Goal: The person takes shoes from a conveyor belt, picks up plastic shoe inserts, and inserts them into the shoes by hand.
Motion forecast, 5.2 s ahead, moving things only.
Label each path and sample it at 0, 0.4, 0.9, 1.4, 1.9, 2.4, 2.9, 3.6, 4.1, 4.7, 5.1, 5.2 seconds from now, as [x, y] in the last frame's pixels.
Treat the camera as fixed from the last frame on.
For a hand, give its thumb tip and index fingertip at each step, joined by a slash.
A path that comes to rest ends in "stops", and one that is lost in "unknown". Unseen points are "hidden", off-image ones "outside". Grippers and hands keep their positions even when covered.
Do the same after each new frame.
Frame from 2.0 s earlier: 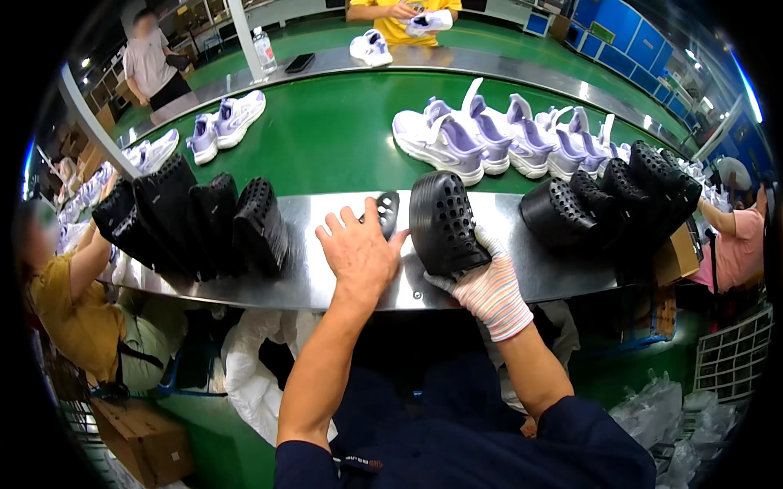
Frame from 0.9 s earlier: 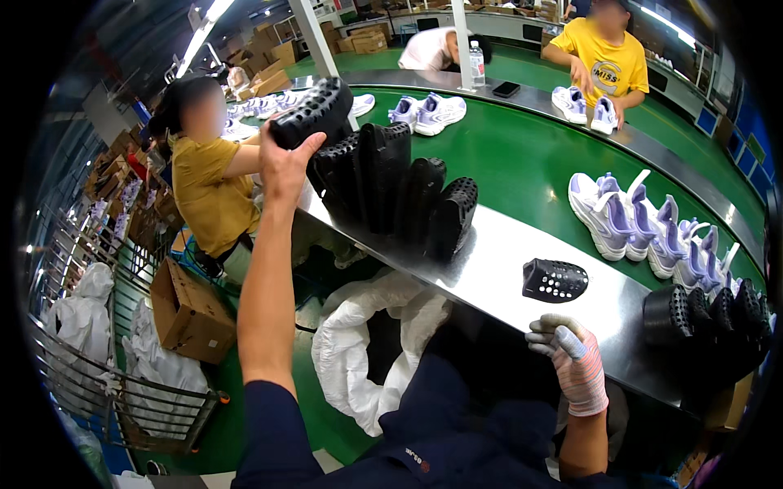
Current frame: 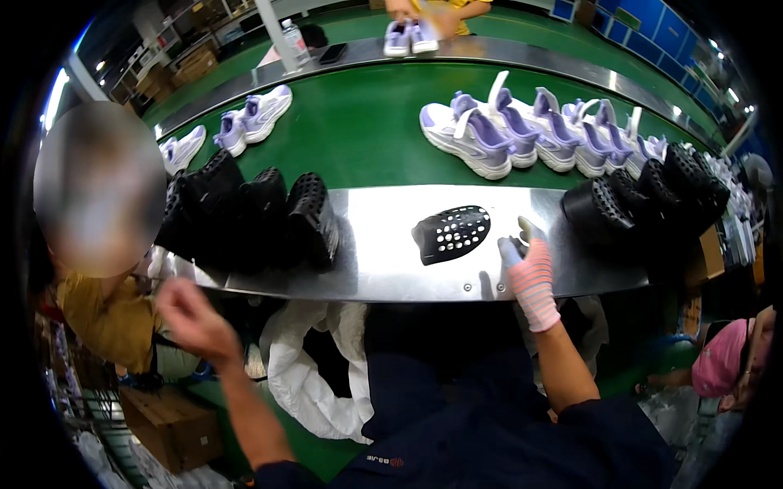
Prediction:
black perforated shoe insert: [451, 235] [472, 228] [517, 232] [529, 242] [521, 230] [548, 264] [555, 226] hidden hidden [535, 213] [540, 197] [547, 194]
white and lavender sneaker: [465, 141] [465, 141] [465, 141] [465, 141] [465, 141] [443, 136] [450, 201] [489, 220] stops
white and lavender sneaker: [504, 132] [504, 132] [504, 132] [504, 132] [504, 132] [496, 131] [513, 206] [542, 245] [546, 244] [534, 221] [530, 218] [543, 209]
left hand: [183, 284]/[180, 276] [463, 247]/[449, 220] [494, 271]/[498, 242] [518, 187]/[514, 187] [496, 153]/[488, 159] [495, 152]/[485, 145] [510, 253]/[496, 231] [533, 188]/[537, 186] [543, 198]/[549, 196] [537, 224]/[510, 168] [529, 208]/[508, 168] [551, 223]/[539, 181]
right hand: [500, 244]/[518, 223] [482, 245]/[502, 221] [501, 267]/[533, 221] [557, 245]/[535, 249] [554, 237]/[524, 234] [588, 269]/[549, 280] [581, 238]/[563, 243] [546, 225]/[546, 222] [549, 235]/[544, 226] [541, 227]/[543, 221] [543, 214]/[544, 213] [549, 216]/[551, 214]

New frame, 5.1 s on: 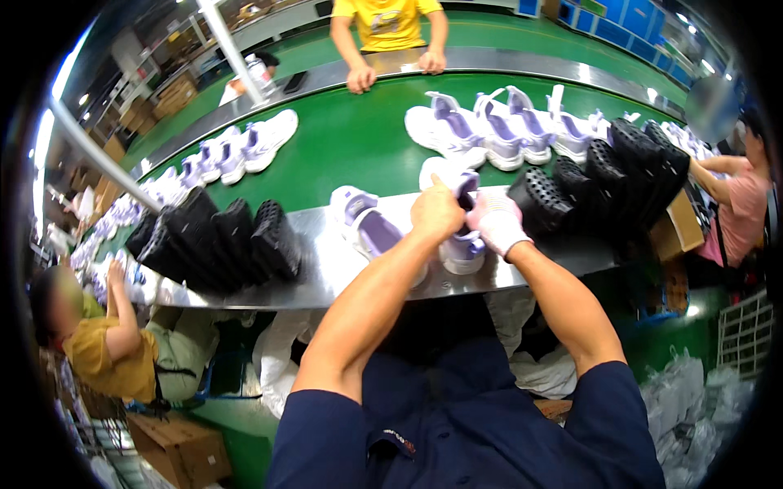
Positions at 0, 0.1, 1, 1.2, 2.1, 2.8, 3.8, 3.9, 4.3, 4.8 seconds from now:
black perforated shoe insert: [467, 196] [477, 192] [463, 207] [463, 207] [463, 207] hidden hidden hidden [498, 188] [434, 187]
black perforated shoe insert: hidden hidden [164, 229] [120, 206] [393, 263] [425, 223] [426, 212] [426, 211] [427, 207] [394, 198]
white and lavender sneaker: [373, 232] [373, 232] [373, 232] [373, 232] [373, 232] [420, 243] [432, 239] [425, 235] [423, 216] [386, 204]
white and lavender sneaker: [456, 218] [464, 208] [461, 202] [461, 202] [461, 202] [461, 202] [461, 202] [461, 202] [484, 209] [440, 193]
left hand: [450, 209]/[428, 173] [467, 221]/[450, 182] [163, 256]/[151, 252] [136, 245]/[108, 246] [375, 206]/[374, 206] [418, 207]/[403, 211] [431, 187]/[424, 201] [419, 182]/[415, 194] [428, 235]/[388, 209] [462, 233]/[439, 214]
right hand: [470, 212]/[476, 211] [477, 213]/[484, 211] [437, 245]/[440, 232] [417, 231]/[423, 215] [413, 292]/[438, 273] [452, 231]/[467, 229] [438, 225]/[435, 219] [431, 217]/[428, 211] [484, 198]/[499, 182] [478, 189]/[471, 187]

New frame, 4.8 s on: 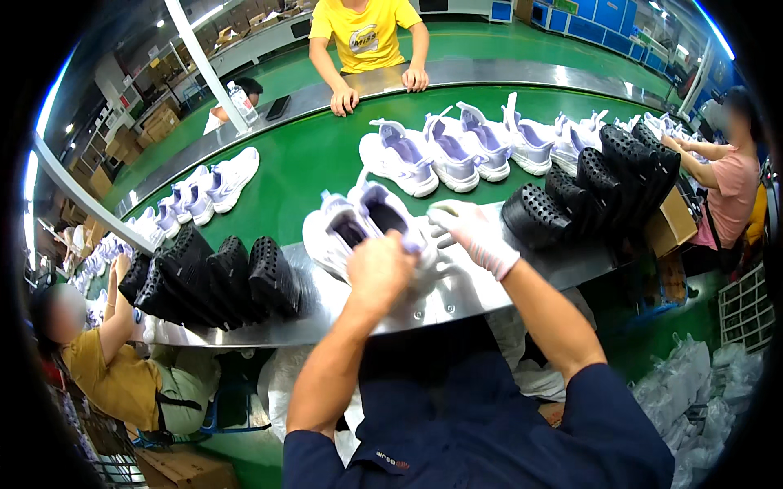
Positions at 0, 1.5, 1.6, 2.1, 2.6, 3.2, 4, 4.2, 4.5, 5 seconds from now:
black perforated shoe insert: hidden hidden hidden hidden hidden [621, 146] [550, 209] [519, 223] [498, 228] [486, 249]
white and lavender sneaker: [339, 241] [348, 119] [348, 119] hidden hidden hidden hidden hidden hidden hidden
white and lavender sneaker: [391, 224] [361, 121] [361, 121] hidden hidden hidden hidden hidden hidden hidden
white and lavender sneaker: [398, 161] [435, 121] [433, 121] [356, 231] [382, 272] stops
white and lavender sneaker: [449, 155] [486, 142] [483, 142] [419, 233] [459, 253] [459, 253] [459, 253] [459, 253] [459, 253] [448, 253]
left hand: [418, 261]/[394, 244] [487, 163]/[472, 154] [486, 162]/[472, 153] [435, 270]/[424, 254] [421, 214]/[416, 190] [435, 223]/[431, 180] [533, 191]/[510, 144] [513, 199]/[496, 165] [490, 200]/[483, 181] [433, 211]/[428, 205]
right hand: [431, 214]/[426, 212] [461, 287]/[464, 270] [460, 288]/[463, 271] [512, 330]/[492, 308] [545, 370]/[540, 343] [626, 157]/[645, 151] [583, 223]/[575, 203] [544, 237]/[542, 248] [521, 234]/[523, 257] [494, 244]/[514, 251]

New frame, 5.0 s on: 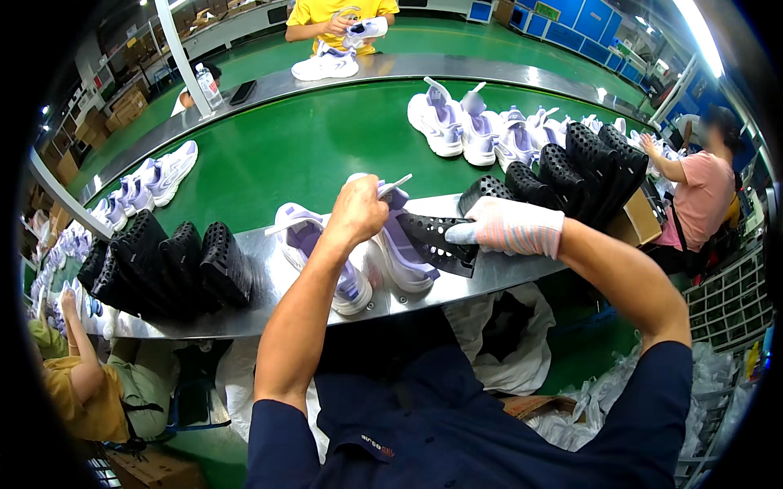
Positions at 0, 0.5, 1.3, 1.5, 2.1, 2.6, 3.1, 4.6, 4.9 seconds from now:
black perforated shoe insert: [438, 241] [411, 221] [411, 218] [408, 210] [424, 209] stops
black perforated shoe insert: hidden hidden hidden hidden [118, 260] [328, 260] [372, 292] [369, 249] [356, 245]
white and lavender sneaker: [321, 257] [321, 257] [321, 257] [342, 229] [347, 246] [347, 246] [347, 246] [364, 256] [353, 251]
white and lavender sneaker: [399, 244] [411, 239] [411, 219] [401, 221] [419, 213] stops
left hand: [386, 200]/[380, 194] [403, 196]/[392, 179] [383, 256]/[360, 233] [388, 282]/[376, 264] [106, 285]/[93, 282] [373, 344]/[332, 319] [349, 244]/[341, 230] [348, 236]/[331, 223] [351, 260]/[326, 237]
right hand: [447, 236]/[469, 245] [419, 240]/[435, 224] [417, 216]/[428, 211] [413, 215]/[426, 211] [430, 250]/[430, 240] [340, 273]/[319, 265] [396, 330]/[414, 277] [377, 236]/[383, 207] [363, 250]/[377, 244]

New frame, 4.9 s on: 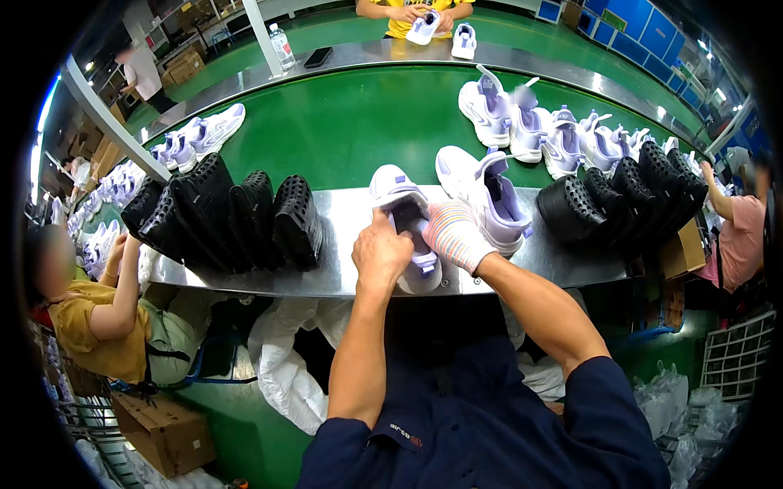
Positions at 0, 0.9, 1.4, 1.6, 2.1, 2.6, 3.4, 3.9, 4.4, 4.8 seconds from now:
black perforated shoe insert: [494, 189] [443, 158] [424, 111] [424, 111] [424, 111] [424, 111] hidden hidden hidden hidden
black perforated shoe insert: [409, 221] [402, 156] [384, 110] [384, 110] [384, 110] [384, 110] hidden hidden hidden hidden
black perforated shoe insert: hidden hidden hidden hidden hidden [674, 172] [596, 281] [546, 279] [541, 245] [537, 224]
white and lavender sneaker: [405, 227] [386, 169] [265, 133] stops
white and lavender sneaker: [487, 198] [435, 173] [311, 113] stops
white and lavender sneaker: [485, 111] [485, 111] [485, 111] [485, 105] [456, 190] [463, 213] stops
white and lavender sneaker: [525, 126] [525, 126] [525, 126] [525, 127] [514, 213] [503, 230] [503, 230] [503, 230] [525, 234] [533, 230]
left hand: [403, 235]/[380, 210] [450, 201]/[434, 190] [508, 155]/[511, 124] [519, 153]/[508, 132] [488, 262]/[481, 241] [468, 259]/[476, 229] [576, 312]/[586, 248] [531, 226]/[524, 173] [522, 202]/[524, 198] [532, 239]/[501, 185]
right hand: [416, 227]/[430, 224] [489, 210]/[489, 204] [489, 270]/[497, 253] [487, 270]/[493, 254] [486, 273]/[496, 251] [661, 211]/[679, 206] [615, 297]/[623, 257] [564, 290]/[571, 286] [531, 238]/[536, 235] [546, 243]/[552, 228]

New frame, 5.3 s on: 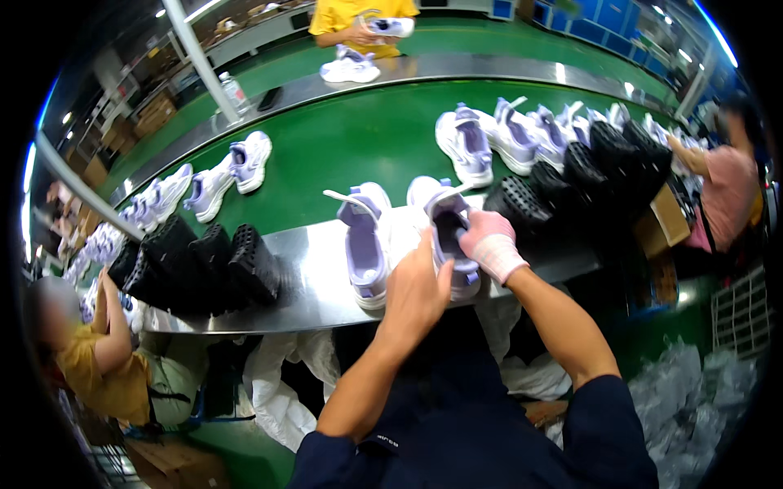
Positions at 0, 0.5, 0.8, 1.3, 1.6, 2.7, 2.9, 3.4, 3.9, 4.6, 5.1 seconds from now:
black perforated shoe insert: [449, 230] [431, 224] [431, 224] [431, 224] [431, 224] [431, 224] [431, 224] [431, 224] [431, 224] [415, 199] [408, 124]
black perforated shoe insert: hidden [126, 281] [140, 268] [292, 287] [350, 331] [408, 243] [387, 235] [383, 238] [384, 235] [381, 210] hidden
white and lavender sneaker: [367, 244] [367, 244] [367, 244] [367, 244] [367, 244] [401, 253] [387, 254] [392, 249] [387, 246] [374, 212] [375, 137]
white and lavender sneaker: [445, 235] [426, 227] [426, 227] [426, 227] [426, 227] [426, 227] [426, 227] [426, 227] [426, 227] [422, 207] [413, 134]
left hand: [443, 266]/[423, 233] [295, 279]/[275, 260] [142, 281]/[125, 280] [342, 341]/[283, 309] [358, 311]/[345, 245] [381, 223]/[379, 220] [374, 227]/[372, 231] [379, 237]/[352, 219] [382, 262]/[358, 233] [416, 246]/[408, 231] [405, 145]/[405, 128]
right hand: [465, 231]/[470, 225] [443, 227]/[457, 214] [426, 255]/[429, 239] [335, 305]/[323, 273] [382, 346]/[358, 326] [420, 245]/[443, 242] [408, 254]/[411, 246] [398, 229]/[410, 208] [399, 231]/[406, 226] [458, 238]/[458, 228] [487, 271]/[501, 255]

